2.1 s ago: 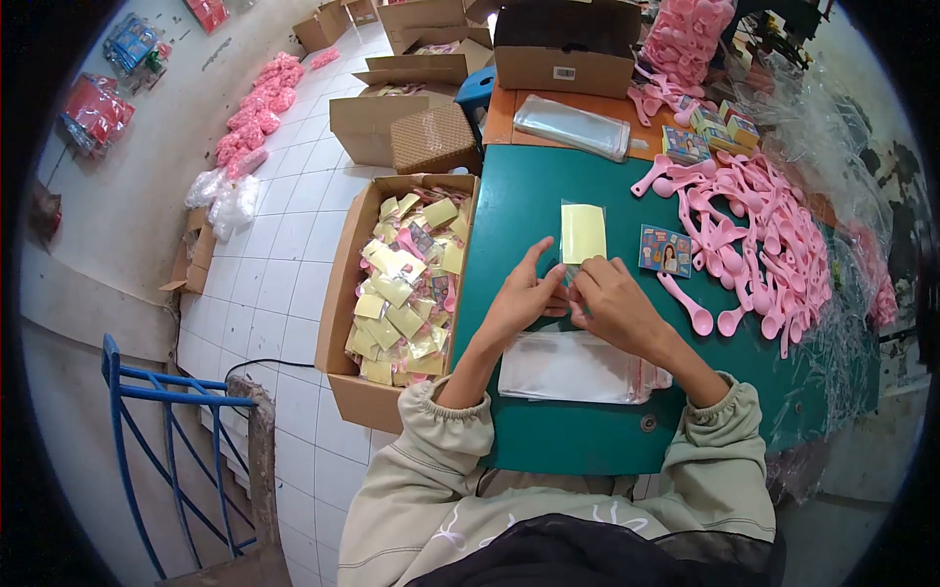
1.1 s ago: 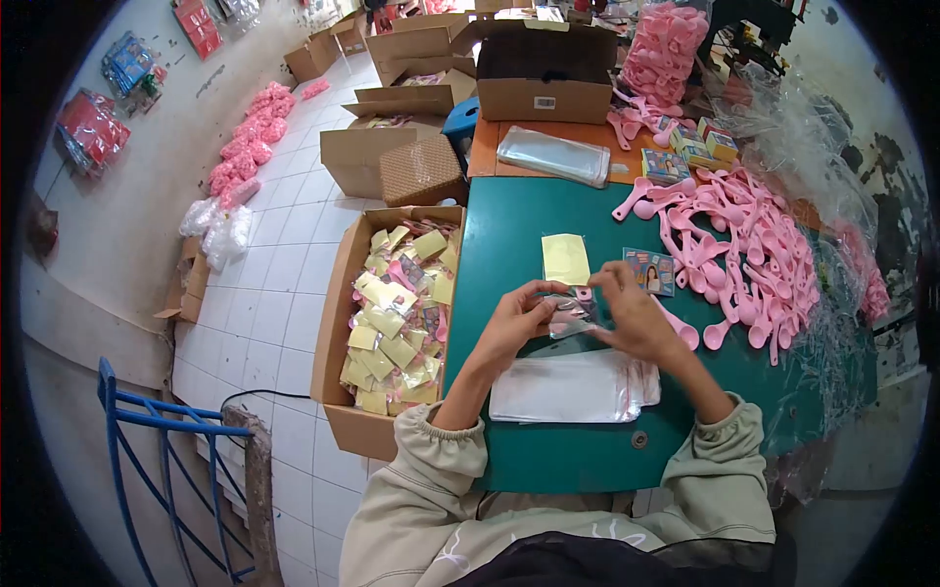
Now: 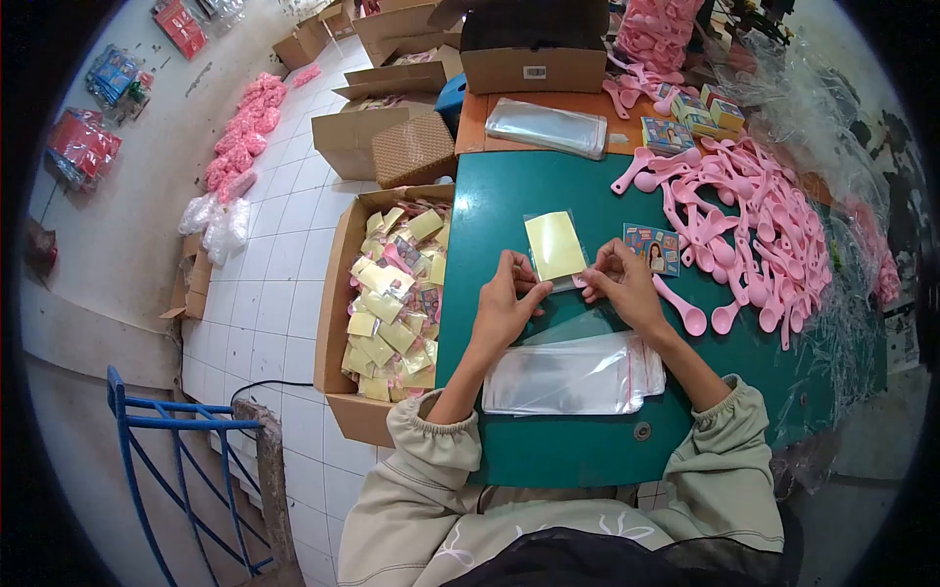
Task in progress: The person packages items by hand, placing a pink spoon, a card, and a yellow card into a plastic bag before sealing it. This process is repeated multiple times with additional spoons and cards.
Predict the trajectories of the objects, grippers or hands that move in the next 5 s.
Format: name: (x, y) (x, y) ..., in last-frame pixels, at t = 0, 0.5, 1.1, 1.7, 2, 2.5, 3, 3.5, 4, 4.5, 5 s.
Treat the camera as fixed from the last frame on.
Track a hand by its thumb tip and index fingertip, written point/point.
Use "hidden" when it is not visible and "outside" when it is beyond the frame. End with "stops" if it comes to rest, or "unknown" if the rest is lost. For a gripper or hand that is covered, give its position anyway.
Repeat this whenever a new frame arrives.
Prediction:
clear packet with yellow card and pink spoon: (557, 249) (485, 240) hidden hidden hidden hidden hidden hidden hidden hidden hidden
pink plastic spoon: (681, 307) (681, 307) (679, 284) (623, 261) (596, 300) (552, 349) (490, 292) (534, 309) (540, 312) (546, 329) (559, 291)
picture card with yellow back: (654, 248) (654, 248) (654, 248) (654, 248) (654, 248) (654, 248) (652, 228) (620, 286) (625, 287) (596, 311) (587, 278)
clear plastic bag: (576, 326) (576, 326) (589, 321) (584, 316) (570, 320) (555, 340) (519, 269) (564, 300) (562, 305) (568, 323) (579, 291)
left hand: (549, 280)/(532, 281) (479, 272)/(468, 243) (586, 333)/(577, 307) (583, 307)/(574, 279) (582, 297)/(580, 264) (556, 276)/(586, 284) (523, 219)/(545, 236) (591, 261)/(591, 266) (601, 270)/(603, 271) (614, 285)/(611, 239) (541, 284)/(559, 222)
right hand: (586, 269)/(594, 266) (642, 254)/(642, 244) (664, 260)/(657, 243) (657, 224)/(658, 205) (622, 254)/(629, 235) (629, 291)/(605, 278) (663, 231)/(660, 206) (650, 269)/(634, 248) (647, 277)/(640, 251) (623, 301)/(615, 285) (623, 285)/(639, 277)

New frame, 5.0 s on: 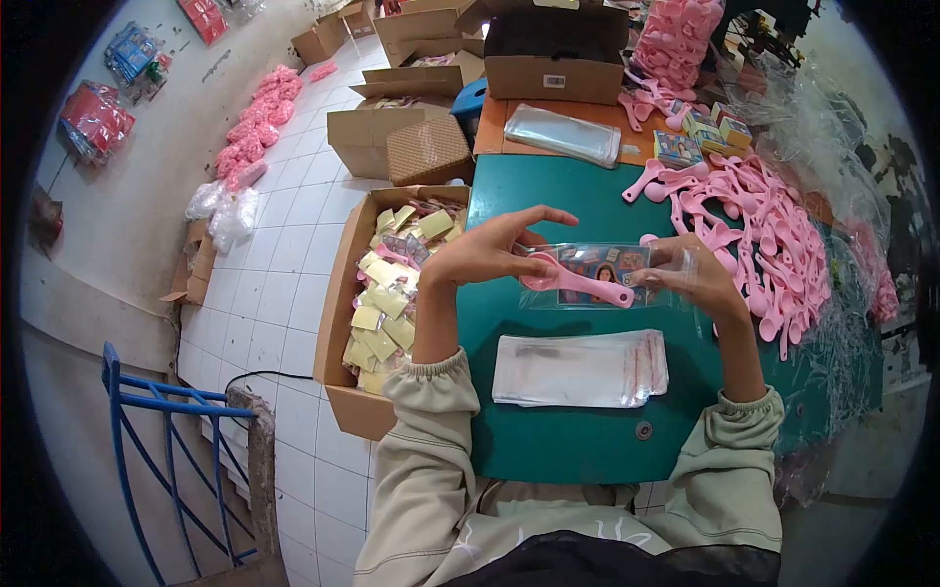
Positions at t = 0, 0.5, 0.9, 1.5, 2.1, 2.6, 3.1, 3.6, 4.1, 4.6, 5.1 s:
pink plastic spoon: (576, 282) (599, 237) hidden hidden hidden hidden hidden hidden hidden hidden hidden
picture card with yellow back: (602, 271) (608, 232) (568, 258) (568, 262) (565, 262) (587, 259) (577, 267) (574, 265) (574, 267) (575, 268) hidden
clear plastic bag: (599, 276) (614, 238) (569, 272) (568, 272) (567, 274) (592, 270) (579, 274) (576, 271) (575, 269) (575, 269) hidden
pink plastic spoon: (649, 241) (649, 241) (649, 241) (649, 241) (649, 241) (649, 241) (649, 241) (649, 241) (649, 241) (649, 241) (672, 253)
left hand: (557, 277)/(576, 220) (566, 267)/(547, 236) (559, 305)/(552, 265) (561, 302)/(557, 264) (549, 300)/(543, 262) (580, 329)/(592, 295) (577, 322)/(569, 309) (569, 314)/(561, 303) (564, 305)/(552, 302) (563, 299)/(554, 286) (431, 253)/(419, 234)
right hand: (634, 282)/(649, 276) (629, 245)/(634, 235) (591, 335)/(587, 314) (576, 339)/(578, 325) (608, 321)/(609, 310) (669, 303)/(673, 292) (728, 285)/(729, 279) (601, 324)/(602, 298) (604, 297)/(603, 300) (602, 298)/(602, 286) (688, 251)/(683, 242)

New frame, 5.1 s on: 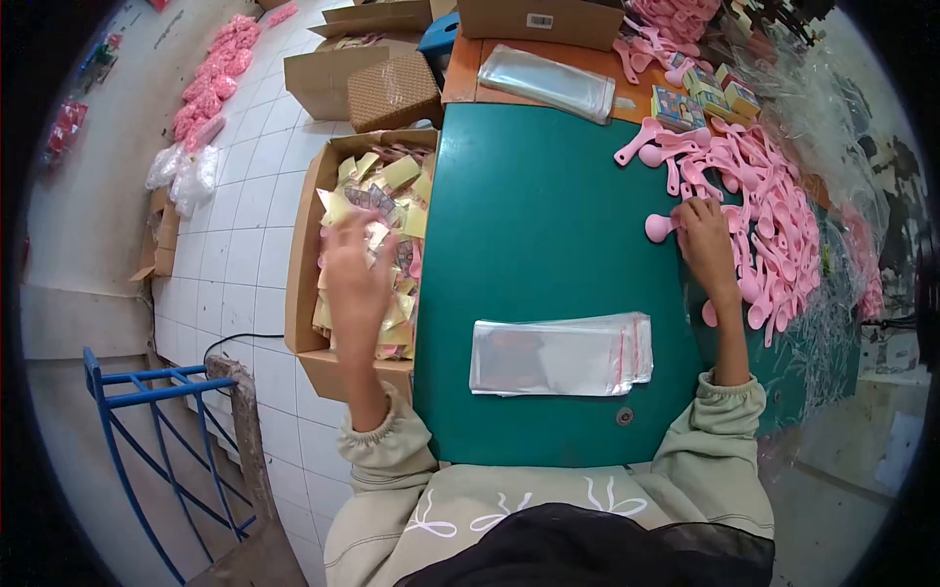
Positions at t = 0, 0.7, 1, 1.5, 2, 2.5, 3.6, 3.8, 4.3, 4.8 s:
pink plastic spoon: (665, 226) (684, 263) (702, 239) (656, 239) (634, 270) (622, 281) (623, 291) (626, 292) (555, 308) (532, 298)
clear plastic bag: hidden (603, 310) (589, 288) (580, 288) (563, 288) (574, 292) (586, 307) (592, 303) (565, 291) (548, 271)
left hand: (392, 235)/(377, 212) (595, 316)/(584, 305) (576, 289)/(568, 280) (567, 276)/(573, 274) (578, 286)/(584, 277) (579, 291)/(574, 288) (594, 301)/(602, 272) (588, 300)/(598, 282) (578, 255)/(597, 255) (552, 234)/(568, 230)
right hand: (684, 227)/(680, 218) (704, 256)/(693, 244) (704, 241)/(707, 223) (685, 264)/(677, 235) (682, 253)/(672, 237) (669, 264)/(662, 248) (646, 279)/(656, 244) (651, 278)/(681, 241) (609, 334)/(599, 284) (585, 221)/(585, 212)

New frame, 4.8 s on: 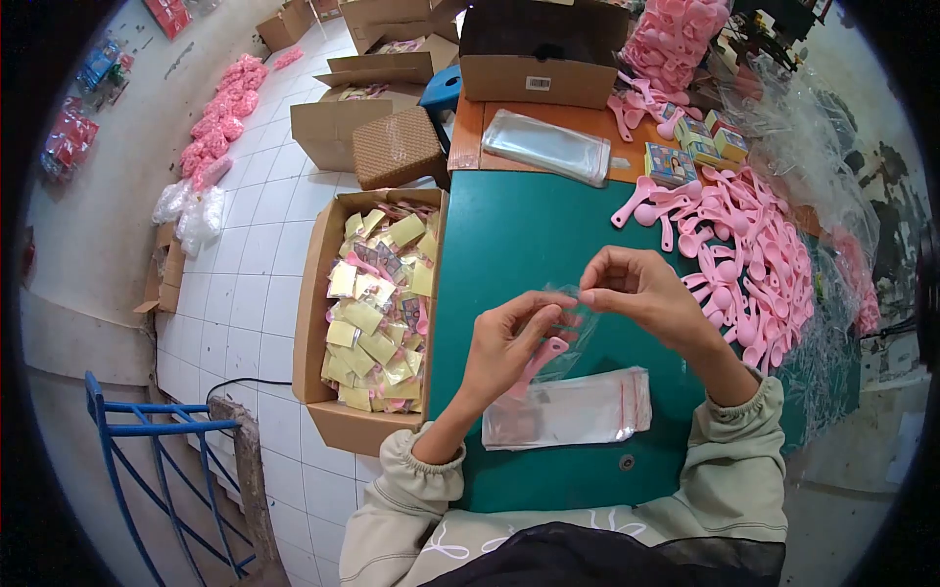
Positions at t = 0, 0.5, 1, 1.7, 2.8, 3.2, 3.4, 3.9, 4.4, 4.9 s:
pink plastic spoon: (538, 364) (531, 354) (526, 366) (540, 381) (580, 363) (584, 292) hidden hidden hidden hidden
clear plastic bag: (552, 342) (555, 330) (550, 330) (570, 356) (591, 352) (591, 292) (563, 307) (562, 304) (562, 311) (560, 318)
picture card with yellow back: (670, 161) (670, 161) (674, 160) (626, 336) (583, 345) (584, 287) (563, 288) (562, 287) (560, 297) (560, 307)
left hand: (555, 308)/(569, 302) (539, 293)/(555, 286) (542, 304)/(552, 292) (566, 331)/(575, 325) (538, 377)/(536, 316) (536, 348)/(523, 300) (541, 358)/(533, 313) (538, 352)/(535, 318) (542, 353)/(543, 314) (553, 362)/(549, 314)
right hand: (585, 297)/(585, 287) (685, 146)/(687, 144) (686, 157)/(691, 154) (654, 320)/(654, 301) (614, 350)/(630, 347) (616, 335)/(619, 305) (585, 378)/(576, 342) (560, 367)/(563, 356) (558, 386)/(563, 372) (576, 398)/(580, 387)

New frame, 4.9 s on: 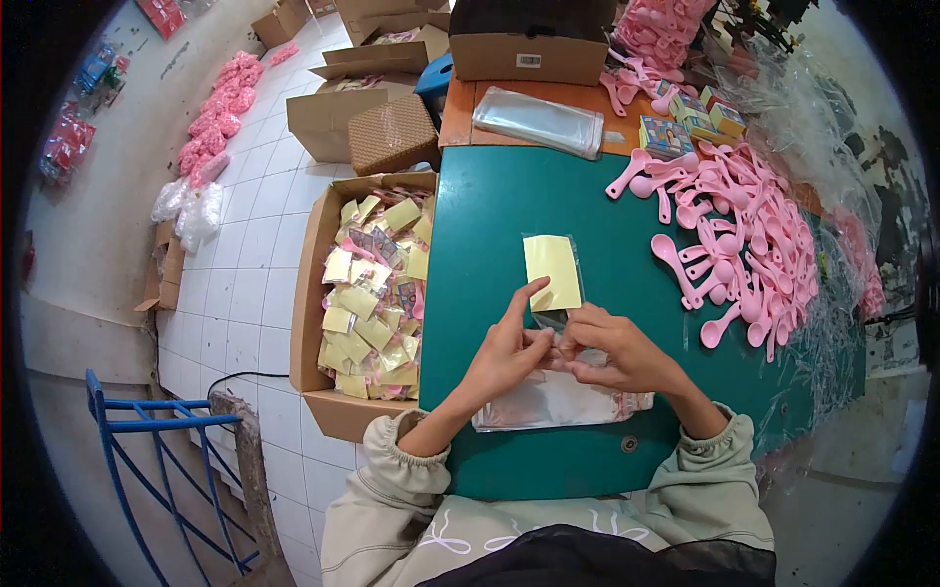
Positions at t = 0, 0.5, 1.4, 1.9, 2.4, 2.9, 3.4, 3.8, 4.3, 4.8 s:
clear plastic bag: (554, 286) (551, 288) (554, 282) (543, 273) (538, 276) hidden hidden hidden hidden hidden
pink plastic spoon: (673, 263) (673, 263) (673, 263) (673, 263) (673, 263) (667, 262) (670, 306) (651, 343) (633, 320) (612, 316)
clear plastic bag: hidden hidden hidden hidden hidden hidden (583, 369) (586, 329) (579, 338) (601, 321)
left hand: (547, 335)/(543, 285) (541, 331)/(553, 311) (539, 330)/(536, 319) (533, 304)/(519, 303) (528, 317)/(524, 289) (387, 298)/(372, 276) (598, 358)/(594, 344) (575, 316)/(566, 307) (580, 329)/(578, 304) (585, 311)/(595, 328)
right hand: (573, 371)/(576, 358) (798, 251)/(794, 253) (584, 320)/(588, 314) (580, 297)/(585, 294) (574, 304)/(565, 276) (676, 293)/(682, 270) (704, 291)/(701, 266) (668, 316)/(671, 296) (675, 298)/(691, 286) (649, 288)/(667, 270)

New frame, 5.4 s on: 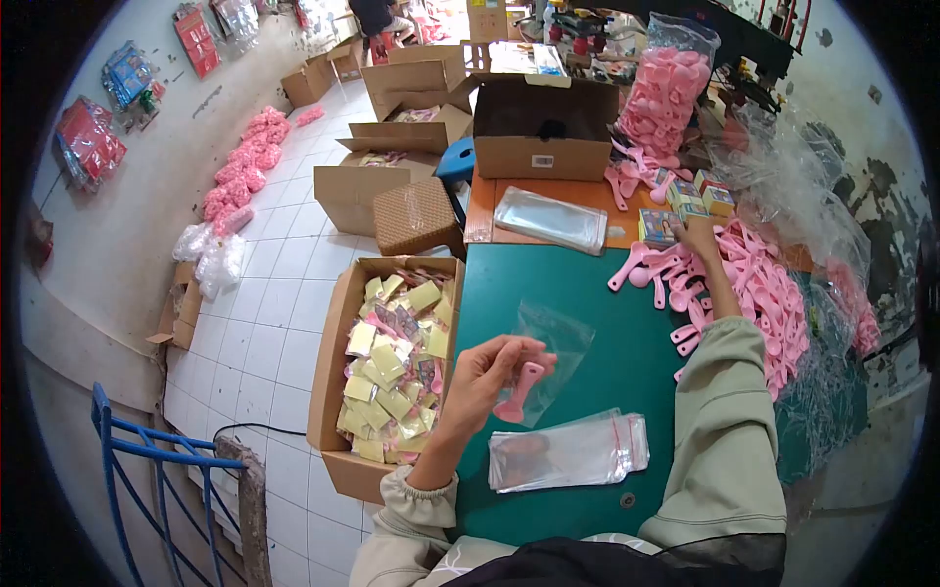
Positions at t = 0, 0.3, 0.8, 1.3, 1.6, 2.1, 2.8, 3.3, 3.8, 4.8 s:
pink plastic spoon: (520, 392) (515, 402) (531, 432) (515, 436) (524, 443) (569, 440) (567, 459) (565, 446) (564, 434) (578, 457)
clear plastic bag: (543, 364) (546, 373) (553, 405) (552, 403) (567, 422) (583, 441) (577, 449) (566, 422) (549, 417) (555, 442)
picture card with yellow back: hidden (673, 213) (600, 393) (575, 387) (593, 410) (572, 453) (568, 443) (561, 402) (551, 395) (551, 424)
blue picture card: (655, 225) (673, 209) (626, 350) (645, 339) (633, 358) (612, 391) stops
left hand: (515, 340)/(538, 345) (523, 354)/(543, 358) (552, 384)/(568, 394) (537, 393)/(541, 397) (552, 408)/(551, 407) (581, 434)/(571, 393) (536, 461)/(541, 406) (536, 465)/(524, 423) (519, 478)/(511, 440) (548, 476)/(538, 435)
right hand: (672, 229)/(682, 222) (682, 212)/(689, 209) (663, 350)/(662, 341) (669, 342)/(663, 342) (630, 391)/(625, 379) (591, 447)/(590, 431) (602, 450)/(606, 438) (584, 474)/(584, 442) (536, 485)/(537, 471) (584, 511)/(582, 501)

